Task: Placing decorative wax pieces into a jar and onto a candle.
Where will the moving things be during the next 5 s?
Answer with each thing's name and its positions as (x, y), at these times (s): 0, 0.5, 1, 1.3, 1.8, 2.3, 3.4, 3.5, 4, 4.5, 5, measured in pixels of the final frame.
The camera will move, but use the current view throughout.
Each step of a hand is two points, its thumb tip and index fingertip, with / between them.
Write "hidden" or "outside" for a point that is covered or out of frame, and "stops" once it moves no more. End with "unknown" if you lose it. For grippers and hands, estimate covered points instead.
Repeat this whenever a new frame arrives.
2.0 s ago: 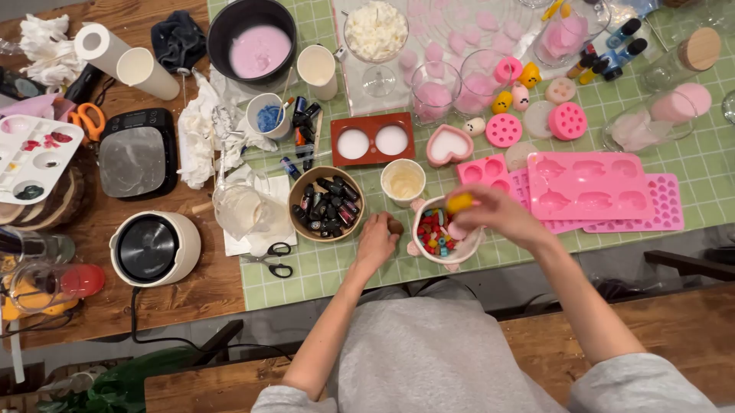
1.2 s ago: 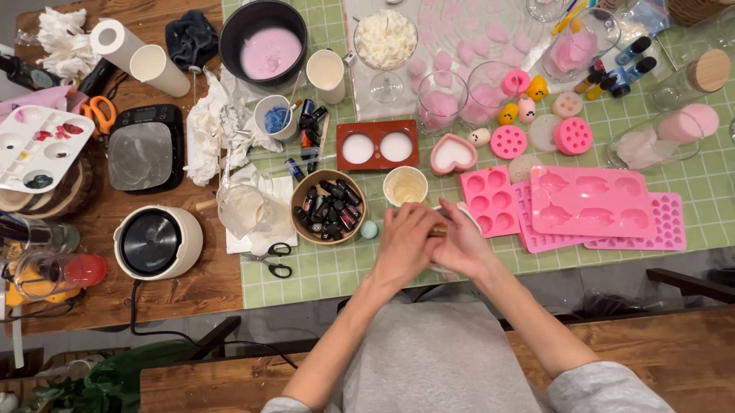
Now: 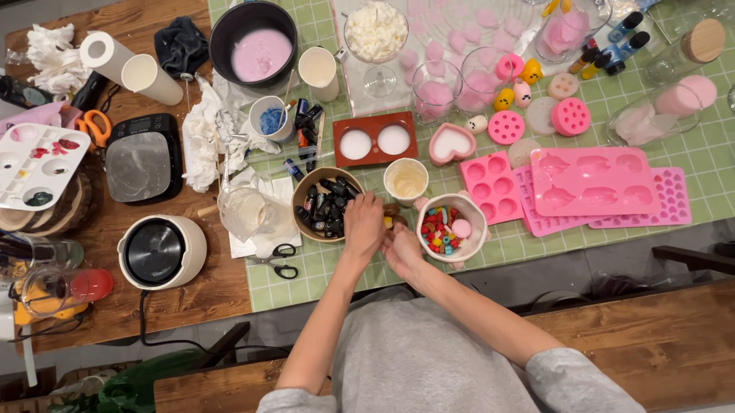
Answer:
small blue wax berry: hidden (482, 232) (495, 180) (476, 175) (478, 173) (479, 189) (476, 183) (476, 182) (476, 181) hidden hidden
red wax strawberry: hidden hidden hidden hidden hidden (353, 41) (365, 8) (364, 10) (367, 5) outside outside
left hand: (382, 218)/(382, 206) (434, 223)/(434, 219) (440, 228)/(439, 227) (443, 220)/(442, 212) (447, 207)/(447, 205) (344, 47)/(346, 43) (361, 12)/(361, 7) (359, 12)/(360, 9) (358, 12)/(359, 6) (440, 199)/(448, 194) (449, 216)/(445, 202)
right hand: (395, 224)/(389, 221) (474, 247)/(461, 252) (488, 186)/(475, 186) (468, 180)/(460, 183) (465, 197)/(464, 191) (462, 211)/(470, 197) (459, 205)/(467, 191) (458, 205)/(467, 191) (459, 204)/(467, 191) (482, 178)/(470, 178) (476, 174)/(467, 173)

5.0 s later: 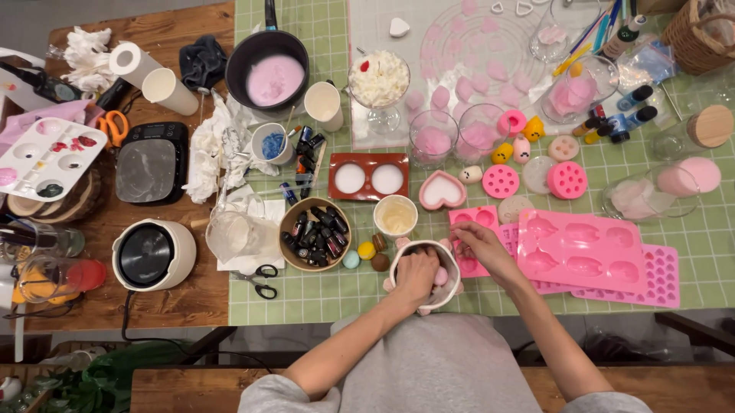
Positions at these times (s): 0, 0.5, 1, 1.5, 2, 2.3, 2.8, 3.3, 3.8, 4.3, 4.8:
red wax strawberry: hidden hidden hidden (359, 112) (373, 88) stops
red wax strawberry: hidden hidden hidden hidden hidden hidden hidden hidden hidden (435, 268) (357, 98)
left hand: (429, 268)/(427, 254) (437, 269)/(435, 259) (431, 286)/(437, 262) (359, 113)/(357, 103) (368, 92)/(374, 83) (367, 94)/(370, 87) (368, 97)/(370, 93) (421, 186)/(430, 180) (430, 283)/(431, 279) (434, 283)/(436, 270) (356, 98)/(348, 90)

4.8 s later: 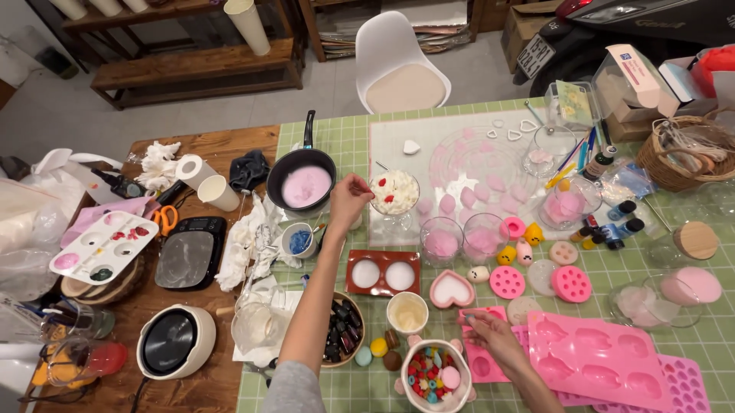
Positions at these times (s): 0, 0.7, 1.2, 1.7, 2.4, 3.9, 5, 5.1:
left hand: (372, 195)/(366, 188) (375, 190)/(372, 186) (371, 185)/(370, 180) (429, 367)/(437, 363) (433, 361)/(438, 359) (437, 372)/(439, 365) (431, 382)/(428, 375) (432, 385)/(429, 378)

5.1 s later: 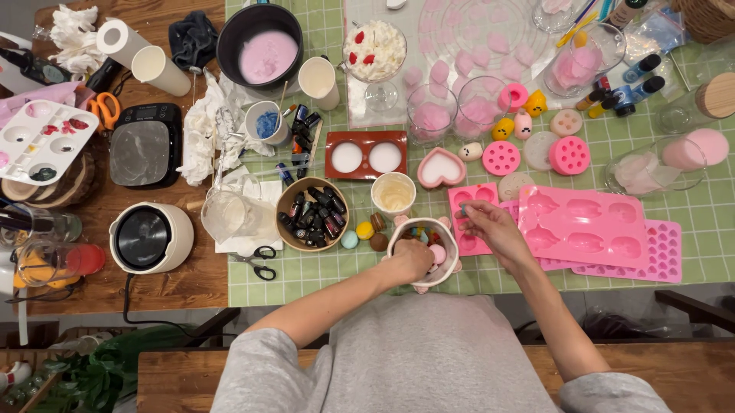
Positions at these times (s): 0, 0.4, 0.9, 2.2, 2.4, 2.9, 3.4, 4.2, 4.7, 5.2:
small blue wax berry: (463, 209) (446, 236) hidden hidden hidden hidden hidden hidden hidden hidden
red wax strawberry: hidden hidden hidden hidden (412, 35) (409, 28) (408, 28) (395, 26) (367, 28) (380, 28)
left hand: (423, 272)/(419, 266) (428, 236)/(434, 236) (448, 221)/(446, 208) (373, 24)/(375, 18) (376, 23)/(376, 16) (375, 22)/(376, 13) (372, 22)/(372, 18) (394, 31)/(391, 14) (365, 39)/(367, 27) (378, 32)/(383, 24)
right hand: (469, 209)/(461, 206) (449, 242)/(441, 232) (452, 192)/(435, 194) (419, 27)/(412, 33) (417, 26)/(410, 29) (418, 18)/(409, 24) (416, 19)/(409, 21) (406, 22)/(396, 28) (419, 39)/(408, 45) (428, 59)/(420, 52)

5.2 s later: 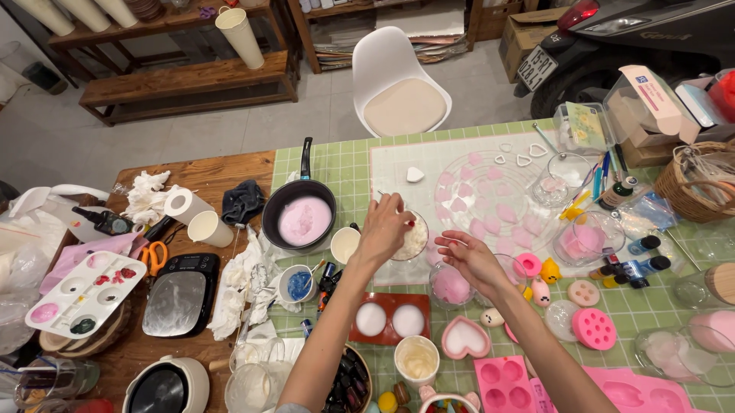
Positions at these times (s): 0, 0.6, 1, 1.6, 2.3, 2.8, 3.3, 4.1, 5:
left hand: (408, 228)/(412, 221) (411, 237)/(416, 233) (412, 236)/(413, 233) (393, 231)/(404, 225) (377, 243)/(379, 237) (380, 245)/(377, 235) stops

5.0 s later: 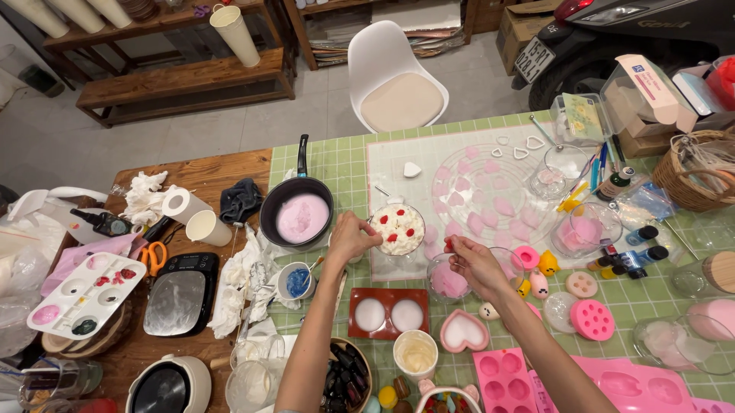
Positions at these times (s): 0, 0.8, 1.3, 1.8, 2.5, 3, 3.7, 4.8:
red wax strawberry: (372, 232) hidden hidden hidden hidden (413, 224) stops
red wax strawberry: (449, 244) (462, 244) (463, 245) (462, 244) (413, 227) (376, 235) (376, 239) (376, 228)
left hand: (380, 242)/(372, 238) (413, 210)/(420, 206) (414, 216)/(419, 211) (412, 213)/(418, 209) (410, 236)/(409, 228) (378, 241)/(373, 236) (373, 240)/(370, 238) (443, 412)/(441, 410)
right hand: (456, 240)/(448, 243) (472, 240)/(459, 242) (471, 242)/(460, 244) (471, 240)/(460, 242) (420, 229)/(413, 229) (445, 239)/(431, 239) (493, 330)/(480, 327) outside/(490, 411)

